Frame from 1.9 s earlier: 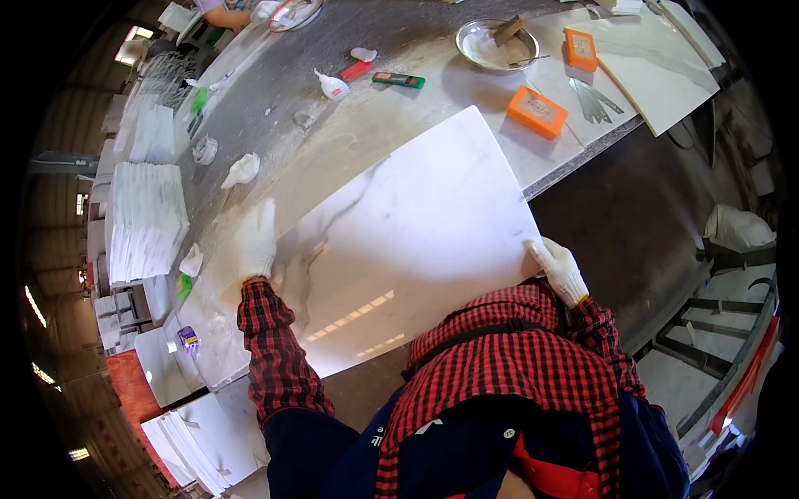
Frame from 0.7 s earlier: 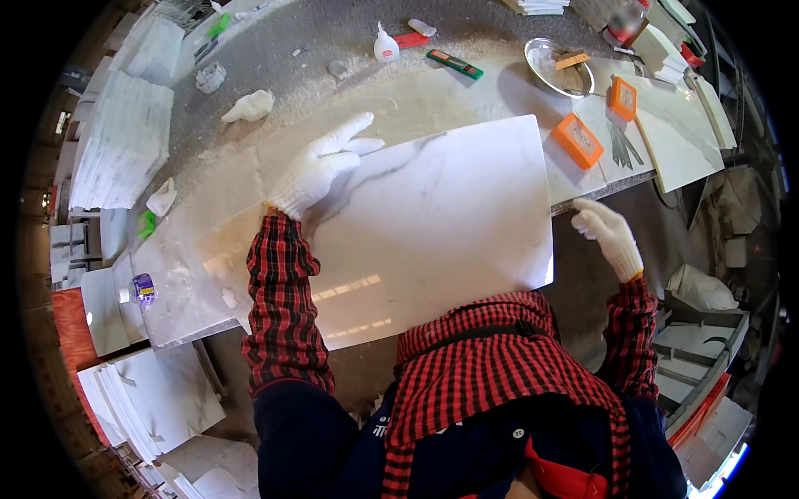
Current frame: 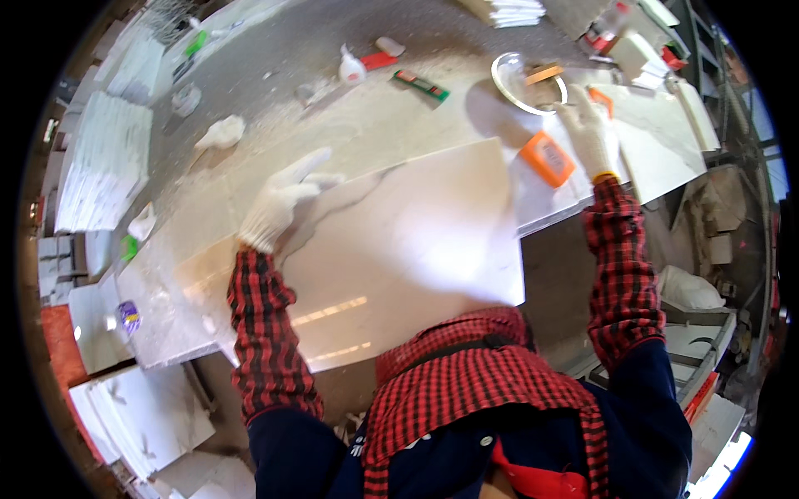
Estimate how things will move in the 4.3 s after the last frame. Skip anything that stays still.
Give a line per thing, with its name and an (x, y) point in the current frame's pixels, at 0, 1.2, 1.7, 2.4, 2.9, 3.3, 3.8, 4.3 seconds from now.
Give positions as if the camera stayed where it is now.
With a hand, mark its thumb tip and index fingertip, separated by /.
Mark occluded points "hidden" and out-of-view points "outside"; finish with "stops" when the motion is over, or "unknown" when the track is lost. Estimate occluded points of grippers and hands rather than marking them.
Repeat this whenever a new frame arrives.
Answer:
white marble slab with grey veins: (372, 249) (377, 248) (377, 244) (352, 266) (343, 281) (402, 244) (440, 250) (451, 249)
thin metal blade: (547, 106) (539, 92) (523, 92) (448, 124) (413, 151) (412, 119) (411, 83) hidden
left hand: (315, 191)/(327, 156) (316, 198)/(325, 166) (312, 199)/(324, 166) (318, 191)/(331, 157) (327, 199)/(337, 167) (332, 168)/(335, 149) (386, 176)/(385, 156) (382, 182)/(381, 159)
right hand: (558, 107)/(573, 89) (559, 92)/(557, 92) (538, 86)/(534, 87) (468, 119)/(460, 123) (436, 144)/(432, 149) (433, 135)/(433, 141) (431, 132)/(432, 127) (439, 120)/(445, 115)

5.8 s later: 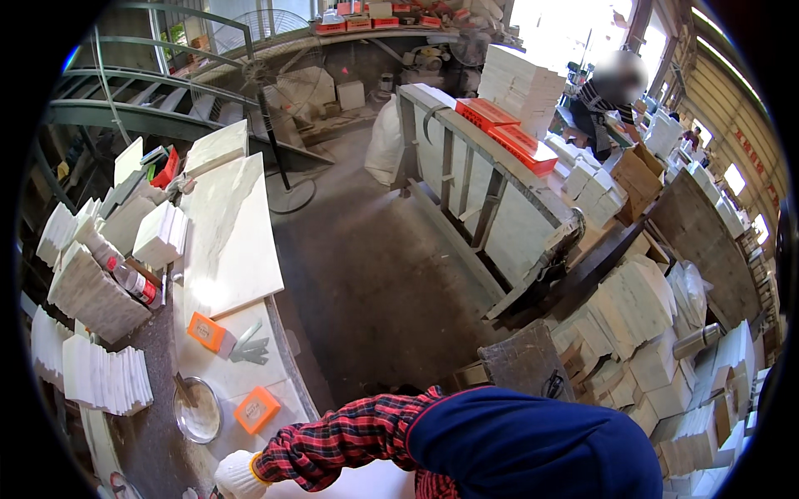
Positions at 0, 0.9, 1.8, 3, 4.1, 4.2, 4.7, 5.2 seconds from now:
white marble slab with grey veins: (362, 484) (364, 493) outside outside outside stops
thin metal blade: hidden hidden outside outside (286, 494) (292, 490) (311, 497) outside
right hand: (229, 491)/(234, 486) outside (245, 491)/(249, 490) outside/(253, 498) (279, 482)/(283, 479) (286, 479)/(289, 476) (304, 485)/(306, 482) outside

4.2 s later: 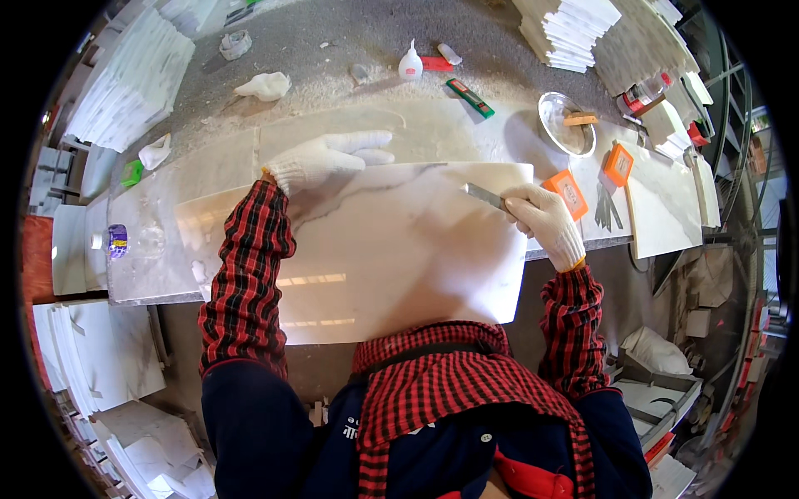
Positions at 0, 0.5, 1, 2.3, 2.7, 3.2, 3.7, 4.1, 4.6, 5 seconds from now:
thin metal blade: (487, 197) (470, 213) (455, 195) (411, 162) (409, 165) (420, 162) (409, 164) (414, 163) (552, 139) hidden
left hand: (360, 171)/(385, 141) (364, 161)/(384, 137) (364, 134)/(377, 131) (358, 141)/(376, 139) (353, 152)/(379, 138) (358, 144)/(374, 140) (352, 145)/(372, 142) (352, 145)/(372, 141) (358, 143)/(377, 141) (361, 137)/(379, 139)
right hand: (512, 202)/(503, 202) (497, 219)/(488, 217) (481, 199)/(473, 198) (436, 154)/(432, 152) (440, 157)/(434, 152) (450, 155)/(444, 152) (439, 157)/(433, 151) (445, 155)/(437, 150) (566, 143)/(558, 139) (586, 140)/(588, 135)

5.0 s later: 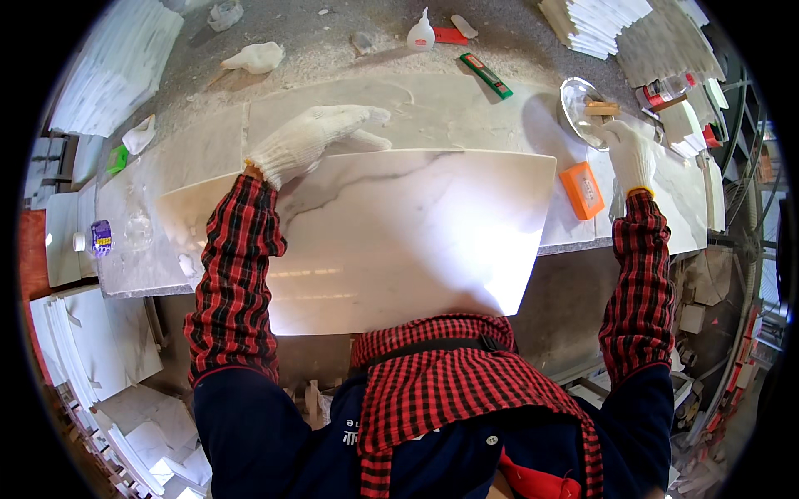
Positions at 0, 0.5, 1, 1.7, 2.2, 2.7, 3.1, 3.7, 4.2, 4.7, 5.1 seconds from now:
white marble slab with grey veins: (372, 237) (364, 237) (356, 230) (354, 241) (353, 242) (350, 243) (349, 241) (348, 241) stops
small white glue bottle with red label: (421, 35) (421, 35) (423, 35) (466, 159) (444, 189) (434, 168) (432, 167) (433, 168) (439, 166) (434, 168) (464, 134)
left hand: (362, 115)/(383, 117) (363, 119)/(383, 120) (364, 125)/(383, 127) (364, 118)/(386, 118) (369, 119)/(386, 116) (366, 119)/(384, 114) (367, 118)/(384, 113) (364, 116)/(382, 111) (359, 109)/(379, 101) (355, 108)/(374, 99) (350, 104)/(362, 98)
right hand: (607, 132)/(608, 127) (600, 121)/(606, 119) (431, 43)/(435, 30) (484, 160)/(474, 146) (462, 184)/(448, 178) (458, 161)/(454, 169) (457, 157)/(451, 167) (456, 156)/(451, 165) (461, 153)/(453, 165) (452, 156)/(447, 169) (478, 123)/(465, 131)

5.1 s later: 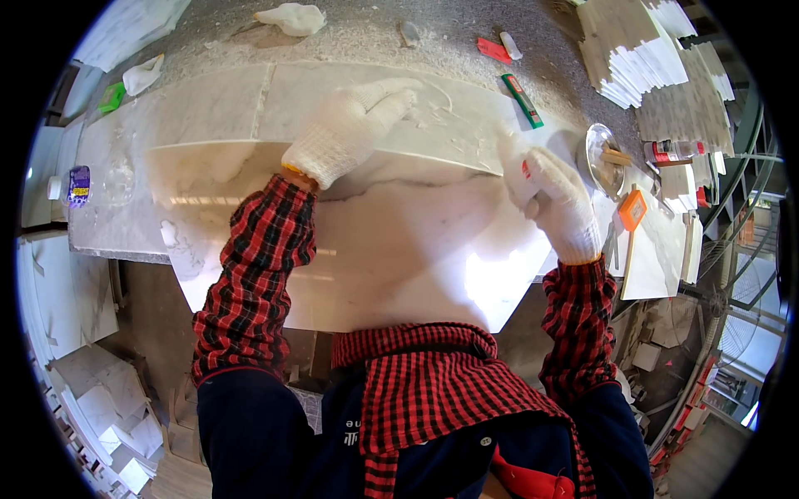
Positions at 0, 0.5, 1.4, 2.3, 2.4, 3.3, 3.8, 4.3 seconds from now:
white marble slab with grey veins: (360, 242) (353, 239) (393, 242) (398, 236) (398, 236) (369, 241) stops
thin metal blade: (605, 184) (605, 184) (605, 184) (607, 164) (608, 166) (515, 150) (471, 161) (469, 159)
small white glue bottle with red label: (519, 166) (465, 46) (468, 56) stops
left hand: (403, 99)/(411, 94) (397, 102)/(392, 93) (394, 109)/(388, 98) (389, 109)/(383, 100) (390, 109)/(384, 101) (397, 107)/(391, 97) (404, 107)/(396, 96) (404, 105)/(397, 96)
right hand: (529, 157)/(506, 157) (457, 58)/(466, 50) (622, 205)/(629, 199) (611, 176)/(603, 172) (611, 178)/(602, 174) (539, 157)/(522, 159) (498, 171)/(482, 167) (496, 176)/(491, 164)

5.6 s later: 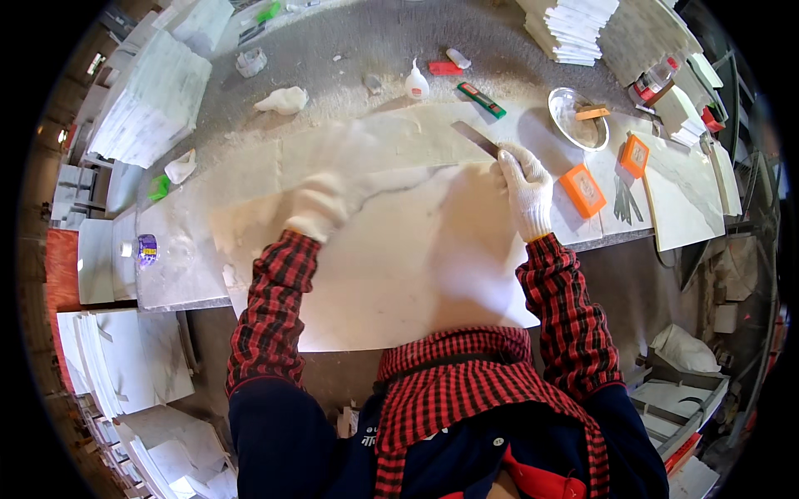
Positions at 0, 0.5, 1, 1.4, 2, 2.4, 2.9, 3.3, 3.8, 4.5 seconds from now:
thin metal blade: (477, 138) (473, 152) (462, 168) (462, 166) (446, 208) (431, 189) (417, 182) (411, 179) (406, 182) (360, 188)
left hand: (370, 188)/(372, 150) (340, 195)/(328, 166) (317, 214)/(323, 196) (347, 193)/(336, 168) (363, 186)/(357, 171) (365, 188)/(359, 173) (364, 188)/(358, 174) (362, 188)/(359, 177) (359, 186)/(358, 176) (363, 192)/(343, 153)
right hand: (503, 156)/(496, 150) (499, 166)/(500, 167) (486, 183)/(481, 174) (489, 179)/(487, 184) (467, 222)/(473, 221) (439, 211)/(443, 197) (423, 206)/(427, 180) (416, 207)/(421, 175) (408, 210)/(410, 182) (370, 223)/(374, 201)

